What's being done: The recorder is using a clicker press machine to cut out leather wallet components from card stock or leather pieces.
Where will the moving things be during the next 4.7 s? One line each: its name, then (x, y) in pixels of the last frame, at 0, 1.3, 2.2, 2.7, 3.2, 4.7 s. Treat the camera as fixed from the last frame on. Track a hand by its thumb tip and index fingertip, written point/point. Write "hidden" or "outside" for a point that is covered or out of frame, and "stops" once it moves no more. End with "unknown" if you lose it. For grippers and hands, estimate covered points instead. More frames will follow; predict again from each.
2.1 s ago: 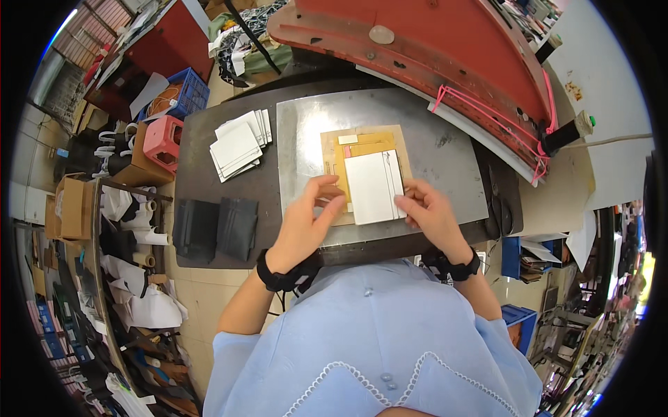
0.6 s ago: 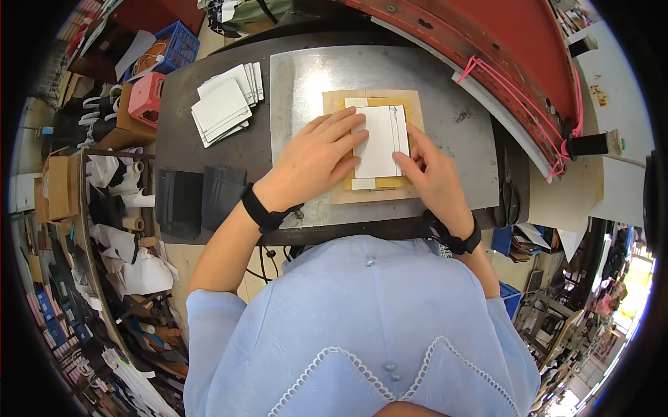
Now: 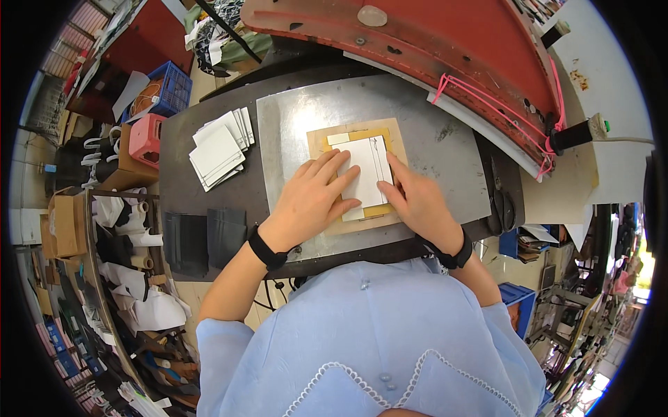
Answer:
red clicker press swing head: (440, 52) (440, 52) (440, 52) (447, 43) (446, 87) (373, 156)
left hand: (353, 204)/(358, 168) (347, 196)/(362, 174) (352, 187)/(364, 169) (335, 250)/(339, 236) (395, 301)/(411, 276) (209, 383)/(264, 284)
right hand: (383, 187)/(389, 156) (384, 191)/(388, 158) (446, 166)/(454, 140) (569, 111)/(577, 108) (559, 221)/(568, 187) (600, 184)/(573, 145)

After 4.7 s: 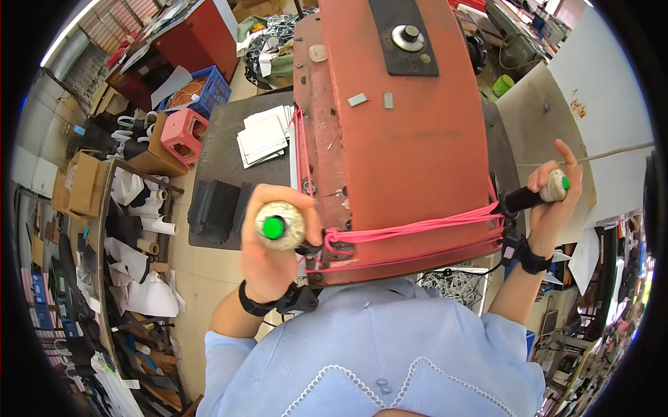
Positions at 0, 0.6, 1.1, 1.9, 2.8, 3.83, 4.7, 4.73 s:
red clicker press swing head: (397, 136) (454, 109) (456, 76) stops
white-backed black leather wallet piece: (386, 166) (386, 166) (387, 166) (369, 172) (270, 183) (254, 205) stops
thin leather offcut strip: hidden hidden hidden (383, 158) (402, 164) hidden hidden hidden
left hand: (238, 250)/(307, 197) (395, 223)/(401, 196) (379, 193)/(379, 179) (364, 167)/(353, 135) (249, 169)/(251, 155) (268, 220)/(254, 202) (245, 141)/(241, 143) (246, 142)/(243, 145)
right hand: (582, 166)/(555, 140) (565, 209)/(543, 170) (452, 175)/(454, 167) (395, 182)/(392, 173) (424, 198)/(420, 190) (524, 273)/(529, 267) (417, 204)/(413, 199) (415, 203)/(411, 198)

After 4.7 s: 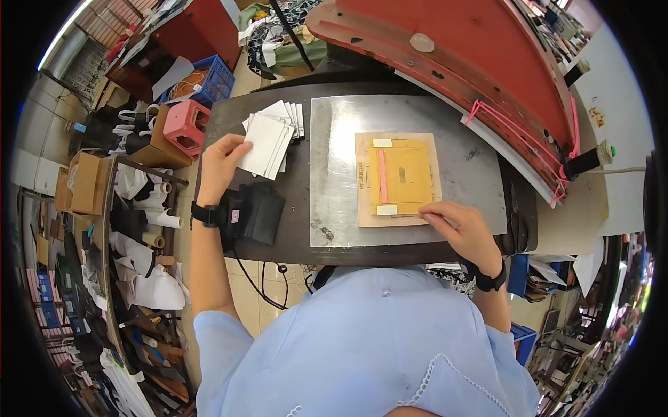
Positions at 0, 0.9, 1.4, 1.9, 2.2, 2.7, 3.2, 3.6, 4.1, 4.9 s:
white-backed black leather wallet piece: (265, 147) (386, 195) (403, 178) stops
left hand: (248, 145)/(246, 147) (367, 204)/(357, 212) (376, 200)/(377, 179) (382, 203)/(384, 174) (378, 199)/(382, 174) (378, 192)/(380, 172) (385, 199)/(395, 173) (386, 200)/(398, 175) (388, 198)/(400, 174) (361, 231)/(368, 217)
right hand: (430, 219)/(426, 212) (410, 211)/(401, 202) (422, 186)/(426, 166) (419, 187)/(423, 168) (418, 187)/(423, 167) (418, 187)/(422, 164) (419, 185)/(416, 169) (415, 188)/(413, 174) (422, 216)/(417, 198) (580, 141)/(588, 140)

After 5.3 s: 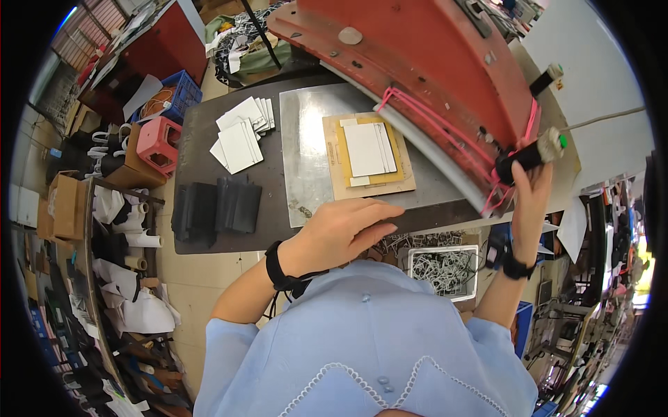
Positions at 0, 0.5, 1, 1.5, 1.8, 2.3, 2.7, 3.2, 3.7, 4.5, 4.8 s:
red clicker press swing head: (433, 73) (414, 101) (382, 110) (379, 114) (396, 107) (440, 87) (435, 57) stops
white-backed black leather wallet piece: (369, 149) (369, 149) (369, 149) (369, 149) (369, 149) (369, 149) (367, 144) (365, 149) (364, 169) (242, 204) (240, 205)
thin leather offcut strip: hidden hidden hidden hidden hidden hidden (375, 120) (380, 129) (380, 159) (484, 236) hidden
left hand: (387, 232)/(398, 212) (425, 260)/(398, 174) (236, 206)/(279, 182) (202, 221)/(280, 187) (343, 254)/(357, 165) (379, 190)/(381, 168) (362, 173)/(364, 157) (337, 132)/(334, 117) (353, 156)/(353, 158) (230, 191)/(223, 176) (239, 155)/(215, 145)
right hand: (518, 164)/(531, 139) (570, 120)/(567, 103) (560, 139)/(537, 126) (567, 145)/(531, 123) (573, 118)/(542, 99) (560, 169)/(531, 134) (480, 142)/(489, 128) (381, 153)/(381, 142) (390, 179)/(381, 166) (488, 241)/(490, 225) (451, 223)/(449, 203)

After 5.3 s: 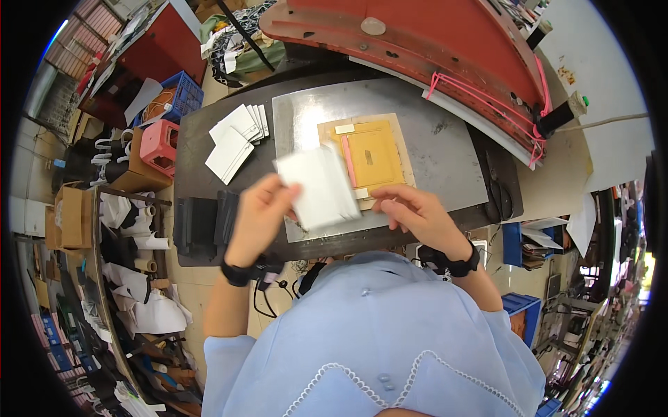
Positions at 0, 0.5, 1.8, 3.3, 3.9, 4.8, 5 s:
white-backed black leather wallet piece: (318, 188) (370, 161) stops
left hand: (295, 185)/(300, 186) (341, 184)/(339, 162) (354, 183)/(355, 158) (354, 187)/(360, 158) (361, 186)/(369, 152) (338, 227)/(345, 213) (354, 253)/(362, 242)
right hand: (385, 207)/(377, 202) (389, 158)/(388, 143) (385, 160)/(386, 138) (380, 179)/(378, 153) (392, 202)/(389, 180) (549, 103)/(557, 100) (543, 124)/(556, 117)

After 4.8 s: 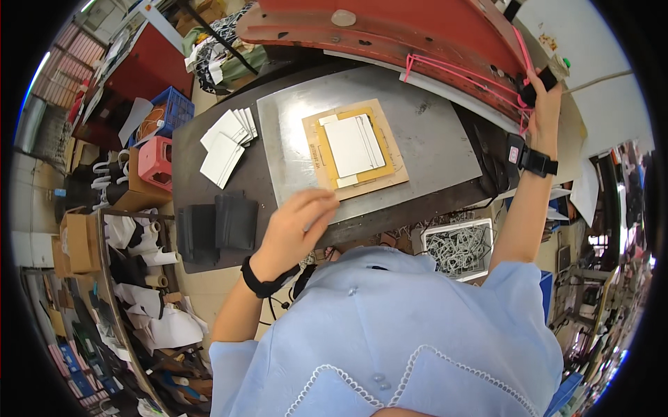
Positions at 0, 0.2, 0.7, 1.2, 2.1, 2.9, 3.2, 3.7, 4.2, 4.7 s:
red clicker press swing head: (413, 33) (411, 37) (398, 75) (364, 101) (350, 113) (418, 66) (408, 37) (407, 31) stops
white-backed black leather wallet piece: (355, 145) (355, 145) (355, 145) (355, 145) (355, 145) (355, 145) (355, 146) (353, 150) (354, 149) (337, 147)
left hand: (330, 215)/(335, 201) (348, 239)/(354, 227) (395, 266)/(395, 197) (197, 254)/(248, 194) (195, 277)/(247, 213) (351, 183)/(349, 158) (352, 159)/(345, 118) (352, 164)/(343, 126) (353, 158)/(344, 121) (325, 143)/(319, 129)
right hand: (529, 69)/(538, 65) (525, 90)/(538, 82) (568, 133)/(567, 111) (572, 111)/(550, 77) (561, 111)/(527, 84) (565, 145)/(522, 113) (565, 104)/(548, 85) (403, 132)/(400, 117) (365, 133)/(365, 120) (378, 154)/(373, 151)

